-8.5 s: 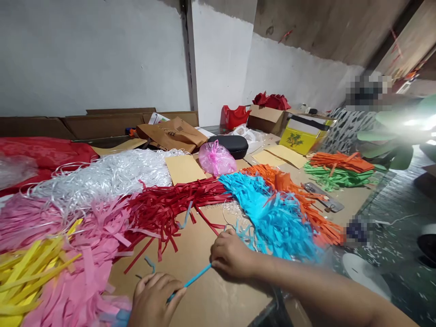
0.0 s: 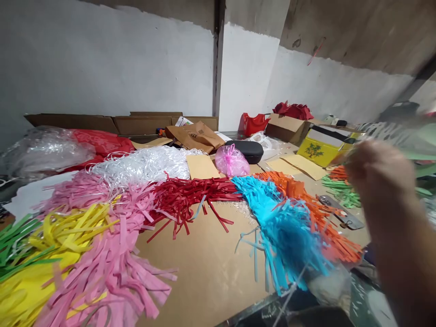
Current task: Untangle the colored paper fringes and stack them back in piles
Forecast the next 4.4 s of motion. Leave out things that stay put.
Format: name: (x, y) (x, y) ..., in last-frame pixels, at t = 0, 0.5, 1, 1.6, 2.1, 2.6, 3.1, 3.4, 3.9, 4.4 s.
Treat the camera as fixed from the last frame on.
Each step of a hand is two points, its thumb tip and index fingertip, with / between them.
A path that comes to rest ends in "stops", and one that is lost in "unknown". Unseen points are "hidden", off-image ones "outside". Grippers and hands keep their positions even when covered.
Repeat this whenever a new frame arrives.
red paper fringe bundle: hidden (191, 201) (190, 195) (192, 192) (190, 191) (195, 188) stops
right hand: (350, 155)/(332, 187) (202, 210)/(199, 207) (194, 201)/(193, 192) (202, 191)/(203, 190) (193, 193)/(196, 192) (198, 186)/(196, 185) (200, 185)/(197, 185) (198, 184)/(199, 186) (199, 186)/(198, 184) (204, 178)/(204, 180)

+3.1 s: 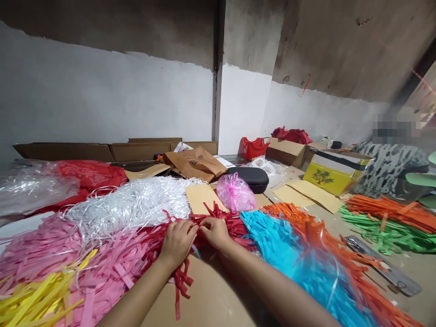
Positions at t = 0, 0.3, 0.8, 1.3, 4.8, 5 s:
red paper fringe bundle: (198, 230) (197, 229) (197, 232) (195, 232) outside outside
left hand: (193, 231)/(195, 230) (192, 234)/(193, 235) (188, 241)/(193, 243) (193, 253)/(192, 243) outside outside
right hand: (202, 226)/(199, 226) (199, 224)/(201, 227) (201, 226)/(199, 223) (207, 216)/(207, 219) outside outside

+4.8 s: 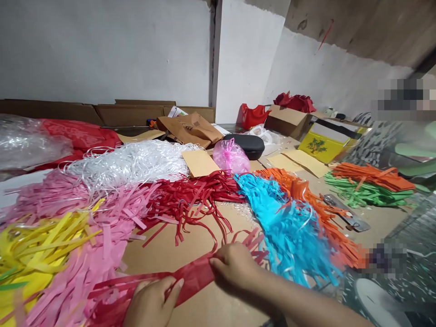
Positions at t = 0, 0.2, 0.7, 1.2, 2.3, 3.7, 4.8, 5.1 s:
red paper fringe bundle: (193, 275) (192, 277) (192, 276) (192, 272) (194, 267) (197, 266) (195, 273) (198, 273)
left hand: (176, 280)/(174, 297) (173, 275)/(173, 286) (172, 275)/(180, 271) (172, 288)/(180, 286) (186, 279)/(183, 277) (193, 274)/(194, 278) (189, 279)/(194, 285) (190, 275)/(194, 282)
right hand: (213, 261)/(218, 270) (213, 257)/(214, 260) (213, 254)/(214, 247) (209, 280)/(208, 264) (208, 260)/(210, 259) (208, 259)/(212, 262) (202, 281)/(208, 280) (207, 273)/(208, 269)

